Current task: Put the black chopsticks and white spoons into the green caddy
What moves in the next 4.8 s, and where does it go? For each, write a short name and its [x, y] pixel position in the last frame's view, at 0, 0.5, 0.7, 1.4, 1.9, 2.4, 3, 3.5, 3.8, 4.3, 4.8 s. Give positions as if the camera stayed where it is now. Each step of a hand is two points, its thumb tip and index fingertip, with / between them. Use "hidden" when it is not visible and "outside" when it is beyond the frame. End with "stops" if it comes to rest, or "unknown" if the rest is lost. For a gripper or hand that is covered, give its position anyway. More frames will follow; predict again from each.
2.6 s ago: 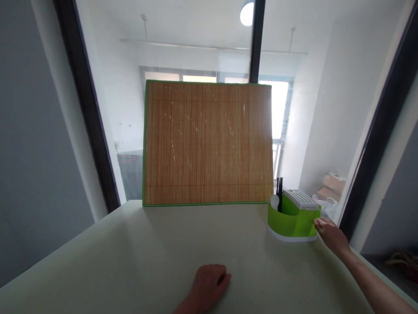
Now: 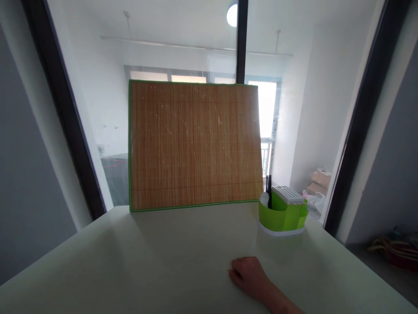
green caddy: [283, 215] [283, 215] [284, 214] [257, 228] [230, 237] stops
bunch of white spoons: [265, 200] [265, 200] [265, 200] [265, 200] [265, 200] [204, 217] [207, 216] [195, 209] [151, 228] hidden hidden

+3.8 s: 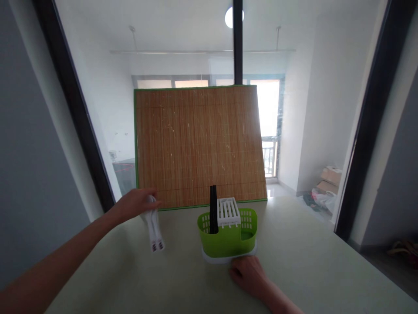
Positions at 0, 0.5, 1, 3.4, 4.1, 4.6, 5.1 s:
bunch of white spoons: [153, 227] hidden hidden [83, 297] stops
bunch of black chopsticks: [214, 209] [214, 209] [214, 209] [64, 249] outside outside outside
left hand: [160, 203]/[154, 203] [119, 256]/[115, 256] unknown

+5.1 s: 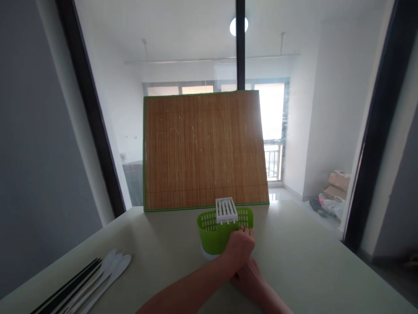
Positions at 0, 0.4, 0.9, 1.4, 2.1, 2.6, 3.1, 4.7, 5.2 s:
green caddy: [225, 232] [208, 226] [165, 216] [131, 221] stops
bunch of white spoons: [102, 279] [102, 279] [102, 279] [102, 279] [102, 279] [102, 279] [95, 281] [234, 271] [231, 280]
bunch of black chopsticks: [69, 287] [69, 287] [69, 287] [69, 287] [69, 287] [69, 287] [69, 287] [69, 287] [60, 294]
left hand: [249, 240]/[250, 233] [223, 233]/[224, 232] [173, 223]/[174, 224] [136, 229]/[139, 231] [172, 264]/[177, 256] [152, 263]/[155, 250] [102, 299]/[102, 284] unknown
right hand: [233, 271]/[232, 267] [233, 271]/[236, 275] [232, 273]/[237, 278] [231, 274]/[238, 279] [232, 271]/[237, 278] [233, 271]/[237, 277] [233, 271]/[237, 277] [235, 263]/[237, 265] [236, 266]/[232, 265]

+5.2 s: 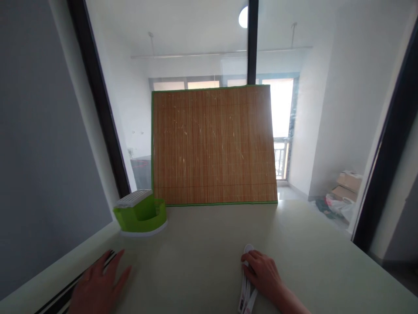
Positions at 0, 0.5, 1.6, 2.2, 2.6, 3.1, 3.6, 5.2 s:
green caddy: [140, 215] [140, 215] [140, 215] [140, 215] [140, 214] [159, 221] [210, 222] [230, 230]
bunch of white spoons: [248, 281] [234, 272] stops
bunch of black chopsticks: [59, 299] [71, 290] [212, 280] [211, 290] stops
right hand: [246, 265]/[243, 264] [247, 265]/[243, 266] [247, 265]/[243, 267] [246, 267]/[244, 271] [246, 266]/[244, 271] [245, 266]/[244, 271] [247, 266]/[244, 270] [248, 269]/[253, 278]

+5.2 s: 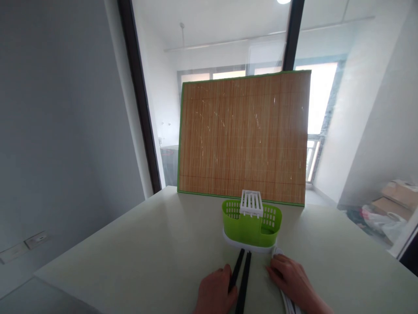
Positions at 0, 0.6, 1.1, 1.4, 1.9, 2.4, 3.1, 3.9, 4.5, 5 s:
pair of black chopsticks: [235, 272] [225, 262] [237, 265] [219, 262] [231, 236] [232, 236] [225, 182] [240, 199] stops
left hand: [231, 288]/[230, 279] [216, 276]/[220, 278] [225, 281]/[230, 281] [223, 256]/[224, 261] [231, 240]/[233, 237] [231, 246]/[234, 246] [227, 191]/[227, 191] [238, 201]/[240, 194] [228, 283]/[227, 274] unknown
right hand: [270, 267]/[275, 277] [268, 265]/[273, 275] [262, 260]/[269, 270] [249, 257]/[252, 265] [231, 254]/[230, 254] [230, 258]/[226, 257] [229, 267]/[227, 269] [229, 268]/[227, 269] [234, 262]/[227, 264] [236, 260]/[228, 261]

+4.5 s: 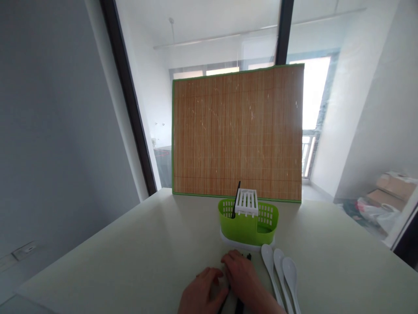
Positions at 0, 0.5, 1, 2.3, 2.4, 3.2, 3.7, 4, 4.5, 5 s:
pair of black chopsticks: hidden hidden [218, 281] [219, 284] [218, 286] [219, 247] [221, 251] [208, 225] [231, 195] [234, 199]
right hand: [231, 265]/[223, 267] [233, 263]/[225, 264] [228, 268]/[225, 272] [226, 270]/[222, 273] [225, 271]/[221, 272] [218, 285]/[217, 278] [220, 281]/[217, 281] [224, 279]/[217, 267] [225, 276]/[223, 278] [225, 276]/[226, 278]

